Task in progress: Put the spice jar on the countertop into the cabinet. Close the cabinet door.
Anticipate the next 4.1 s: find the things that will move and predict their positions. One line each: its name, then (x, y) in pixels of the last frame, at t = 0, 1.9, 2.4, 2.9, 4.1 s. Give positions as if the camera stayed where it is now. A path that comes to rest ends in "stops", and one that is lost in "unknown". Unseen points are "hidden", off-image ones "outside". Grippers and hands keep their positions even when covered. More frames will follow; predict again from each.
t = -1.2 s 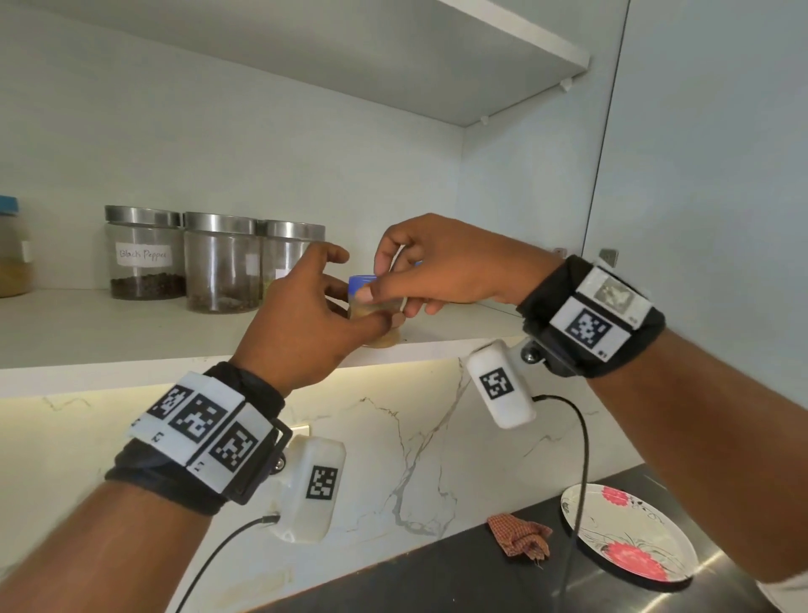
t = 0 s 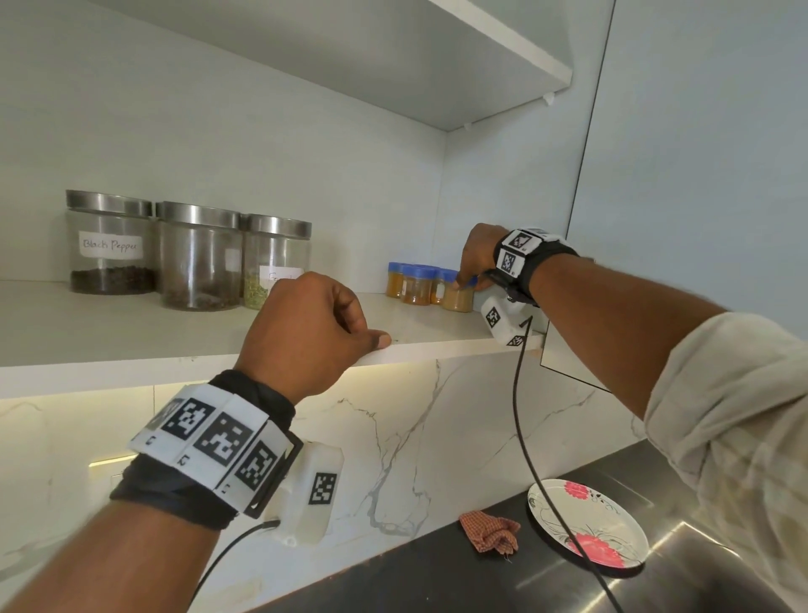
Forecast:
small blue-lidded spice jar: (458, 292) (487, 298) (487, 298) hidden hidden
cabinet door with QR code sheet: (701, 177) (701, 177) (701, 177) hidden (441, 194)

